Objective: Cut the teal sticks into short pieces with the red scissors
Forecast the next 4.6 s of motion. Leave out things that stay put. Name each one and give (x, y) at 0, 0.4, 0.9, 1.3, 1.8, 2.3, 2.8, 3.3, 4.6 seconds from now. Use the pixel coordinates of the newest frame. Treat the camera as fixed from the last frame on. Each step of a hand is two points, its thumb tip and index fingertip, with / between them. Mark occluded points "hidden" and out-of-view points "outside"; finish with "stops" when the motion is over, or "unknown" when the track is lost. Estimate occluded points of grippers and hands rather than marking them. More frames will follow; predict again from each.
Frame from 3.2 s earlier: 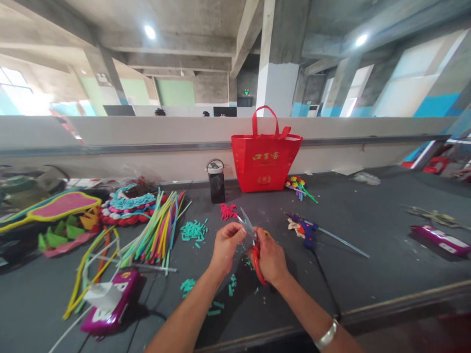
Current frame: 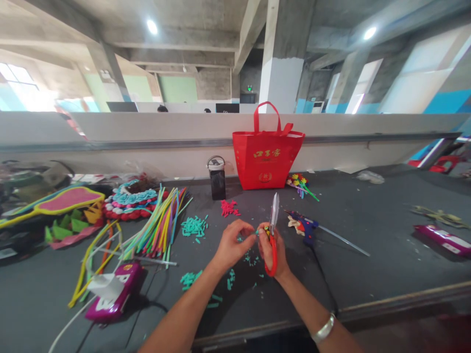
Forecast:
red-handled scissors: (272, 234) (269, 236) (252, 243) (252, 243) (252, 243) (253, 243) (268, 236) (271, 236) (253, 242)
short teal stick piece: (256, 233) (254, 231) (243, 223) (243, 223) (244, 224) (247, 226) (254, 230) (254, 234) (243, 224)
left hand: (255, 236)/(254, 234) (251, 234)/(252, 236) (242, 222)/(241, 228) (245, 224)/(243, 230) (244, 224)/(244, 229) (246, 226)/(246, 230) (251, 234)/(251, 236) (250, 232)/(253, 238) (243, 224)/(242, 230)
right hand: (263, 231)/(256, 231) (259, 233)/(254, 233) (248, 242)/(248, 232) (249, 242)/(250, 234) (251, 241)/(249, 238) (252, 242)/(250, 239) (258, 231)/(256, 231) (261, 232)/(254, 233) (253, 241)/(254, 235)

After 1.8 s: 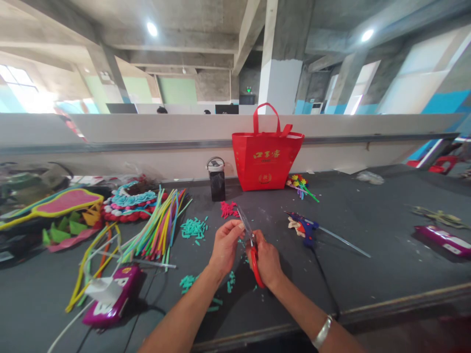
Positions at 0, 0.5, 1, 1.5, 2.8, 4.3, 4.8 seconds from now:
red-handled scissors: (252, 245) (253, 245) (268, 238) (272, 238) (253, 244) stops
short teal stick piece: (244, 226) (247, 228) (254, 232) (254, 236) (242, 226) (249, 229) (251, 230)
left hand: (244, 226)/(244, 231) (246, 228)/(246, 232) (251, 236)/(251, 238) (250, 234)/(253, 241) (243, 226)/(242, 232) (249, 229)/(248, 232) (250, 231)/(249, 232)
right hand: (251, 243)/(249, 239) (252, 244)/(250, 241) (258, 233)/(256, 233) (261, 234)/(254, 235) (253, 243)/(254, 237) stops

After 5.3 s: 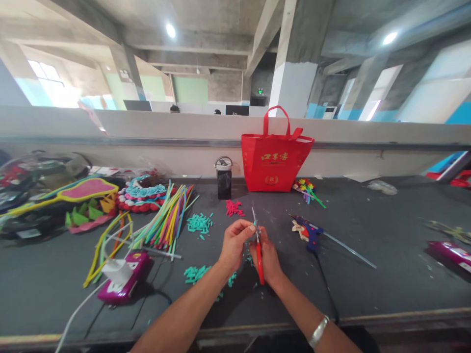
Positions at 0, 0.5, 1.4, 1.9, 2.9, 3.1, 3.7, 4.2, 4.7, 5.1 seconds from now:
red-handled scissors: (258, 244) (268, 238) (267, 238) (266, 239) (279, 234) (276, 234) (273, 235) (270, 237) stops
short teal stick piece: (256, 227) (235, 212) hidden hidden hidden hidden hidden hidden hidden hidden
left hand: (254, 228)/(253, 230) (235, 214)/(232, 217) (209, 233)/(214, 234) (233, 287)/(228, 289) (252, 249)/(251, 249) (253, 245)/(250, 247) (254, 242)/(255, 240) (253, 245)/(256, 242) (254, 241)/(257, 240) (256, 242)/(254, 244)
right hand: (253, 243)/(251, 235) (262, 237)/(260, 234) (260, 237)/(258, 233) (259, 237)/(258, 233) (266, 231)/(268, 226) (261, 232)/(265, 226) (260, 233)/(264, 228) stops

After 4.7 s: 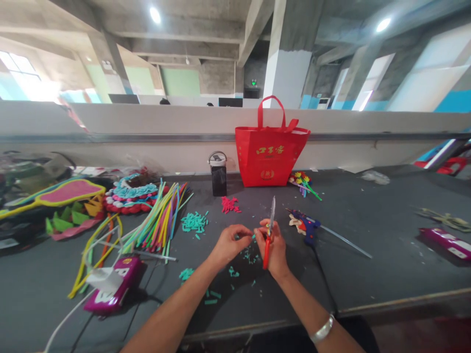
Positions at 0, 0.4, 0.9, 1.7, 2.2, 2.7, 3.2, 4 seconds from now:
red-handled scissors: (269, 233) (267, 235) (260, 236) (255, 242) stops
short teal stick piece: (254, 236) (252, 237) (240, 211) (249, 218) (249, 219) (248, 220) (251, 222) (252, 223)
left hand: (251, 239)/(254, 238) (253, 240)/(251, 242) (241, 216)/(241, 217) (249, 222)/(247, 223) (249, 222)/(246, 224) (249, 222)/(247, 224) (250, 225)/(248, 226) (252, 227)/(249, 227)
right hand: (258, 231)/(260, 227) (256, 233)/(258, 227) (254, 233)/(256, 223) (248, 240)/(250, 229) (248, 239)/(249, 234) (249, 238)/(249, 235) (250, 239)/(250, 236) (250, 242)/(248, 234)

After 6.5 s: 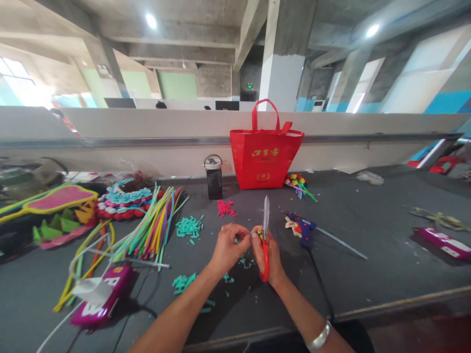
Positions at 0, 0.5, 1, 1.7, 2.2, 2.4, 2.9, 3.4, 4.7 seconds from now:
red-handled scissors: (265, 238) (264, 239) (249, 246) stops
short teal stick piece: (251, 233) (246, 226) (243, 223) (244, 224) (244, 224) (244, 224) (243, 223) (240, 223) (239, 226)
left hand: (250, 238)/(251, 240) (245, 231)/(244, 237) (244, 227)/(242, 228) (245, 228)/(244, 230) (245, 229)/(244, 230) (244, 228)/(244, 230) (244, 227)/(243, 228) (241, 228)/(241, 229) (240, 229)/(241, 228)
right hand: (256, 234)/(251, 235) (257, 235)/(253, 235) (246, 244)/(248, 233) stops

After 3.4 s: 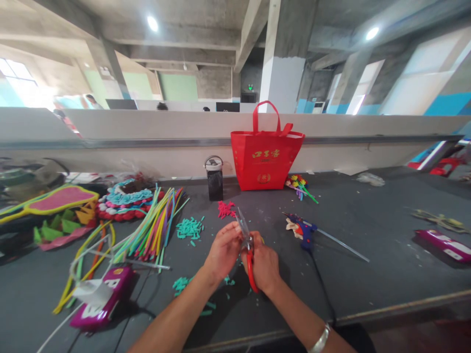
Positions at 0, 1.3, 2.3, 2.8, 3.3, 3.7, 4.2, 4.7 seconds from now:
red-handled scissors: (249, 248) (250, 248) (249, 249) (249, 249) (270, 239) (268, 241) (268, 244) (269, 240)
short teal stick piece: (241, 225) (240, 228) (242, 227) (242, 227) (248, 232) (253, 237) stops
left hand: (242, 230)/(242, 230) (241, 230)/(242, 229) (241, 229)/(240, 231) (243, 231)/(243, 232) (247, 236)/(245, 240) (252, 237)/(251, 243) (254, 242)/(253, 247) (253, 242)/(253, 238)
right hand: (248, 247)/(248, 239) (248, 248)/(250, 238) (249, 248)/(248, 241) (249, 251)/(248, 244) (261, 235)/(254, 234) stops

